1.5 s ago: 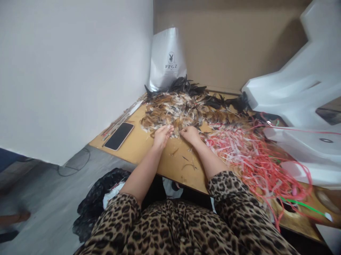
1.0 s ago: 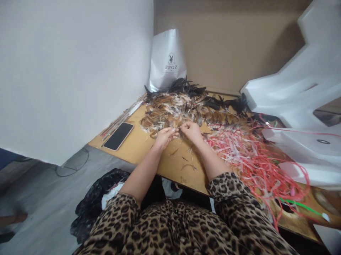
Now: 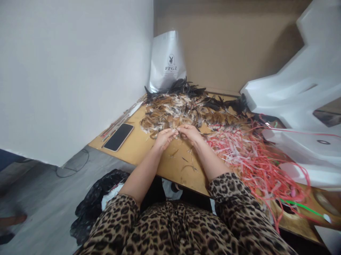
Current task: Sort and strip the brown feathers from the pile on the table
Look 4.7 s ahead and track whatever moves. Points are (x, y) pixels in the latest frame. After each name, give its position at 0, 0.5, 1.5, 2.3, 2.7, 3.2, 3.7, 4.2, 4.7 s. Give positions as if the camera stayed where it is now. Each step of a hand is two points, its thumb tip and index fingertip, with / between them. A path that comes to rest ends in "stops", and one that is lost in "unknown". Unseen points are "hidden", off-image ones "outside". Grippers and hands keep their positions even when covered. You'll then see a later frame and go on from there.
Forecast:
right hand: (177, 128)/(178, 129) (177, 128)/(179, 129) (182, 134)/(181, 135) (179, 129)/(179, 130) (177, 129)/(180, 131) (177, 129)/(180, 132) (177, 130)/(181, 132) (175, 133)/(174, 127) (174, 132)/(175, 130)

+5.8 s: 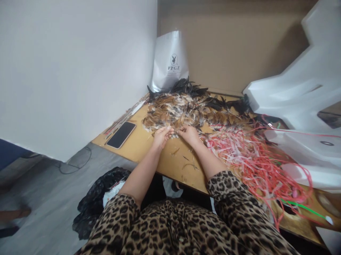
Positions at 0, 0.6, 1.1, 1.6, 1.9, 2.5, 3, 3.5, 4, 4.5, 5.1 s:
bunch of brown feathers: (166, 122) (169, 122) (172, 122) stops
left hand: (171, 127)/(171, 128) (172, 128)/(173, 128) (175, 131)/(175, 131) (177, 130)/(176, 131) stops

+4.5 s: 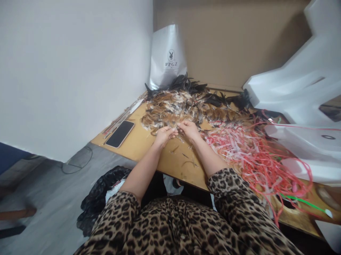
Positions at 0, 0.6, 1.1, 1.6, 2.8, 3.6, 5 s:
bunch of brown feathers: (173, 121) (172, 121) (174, 122) (176, 122) (169, 122) (165, 121) (172, 123)
right hand: (177, 123)/(180, 127) (175, 127)/(177, 128) (176, 127)/(177, 128) (175, 128)/(181, 132) (174, 131)/(175, 128) (185, 133)/(185, 136) (179, 128)/(179, 128)

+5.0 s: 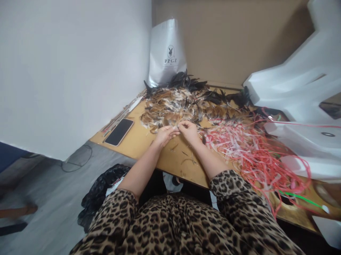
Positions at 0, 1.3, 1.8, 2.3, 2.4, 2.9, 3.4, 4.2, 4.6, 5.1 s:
bunch of brown feathers: (172, 121) (174, 120) (162, 117) (166, 119) (167, 119) (171, 121) (171, 121) (173, 120) (175, 120) (160, 117)
left hand: (176, 127)/(178, 128) (178, 129)/(178, 131) (169, 123)/(169, 124) (172, 124)/(172, 125) (171, 124)/(172, 125) (175, 129)/(177, 127) (174, 128)/(175, 127) (176, 128)/(177, 129) (178, 130)/(178, 132) (168, 122)/(168, 124)
right hand: (179, 126)/(178, 125) (178, 126)/(179, 127) (187, 120)/(188, 122) (180, 130)/(180, 131) (180, 128)/(180, 129) (180, 125)/(182, 126) (178, 128)/(178, 128) (178, 125)/(181, 129) (177, 126)/(180, 130) (176, 130)/(177, 131)

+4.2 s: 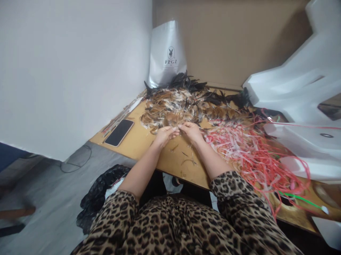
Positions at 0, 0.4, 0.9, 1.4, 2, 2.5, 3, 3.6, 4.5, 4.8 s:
bunch of brown feathers: (173, 120) (175, 121) (160, 118) (167, 120) (171, 122) (174, 120) (174, 121) (165, 120) (171, 122) (172, 123)
left hand: (177, 128)/(177, 129) (178, 130)/(178, 133) (168, 123)/(169, 125) (173, 125)/(173, 127) (176, 128)/(177, 129) (178, 129)/(178, 131) (178, 130)/(178, 132) (171, 125)/(172, 126) (175, 128)/(176, 129) (177, 130)/(178, 130)

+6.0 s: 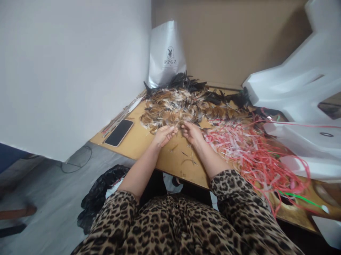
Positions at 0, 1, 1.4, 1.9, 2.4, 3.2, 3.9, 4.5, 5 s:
right hand: (183, 122)/(184, 124) (177, 126)/(178, 128) (180, 129)/(176, 124) (180, 130)/(176, 121) (179, 130)/(175, 125) (179, 126)/(180, 127) (176, 126)/(176, 126) (177, 126)/(179, 129) (174, 130)/(175, 124)

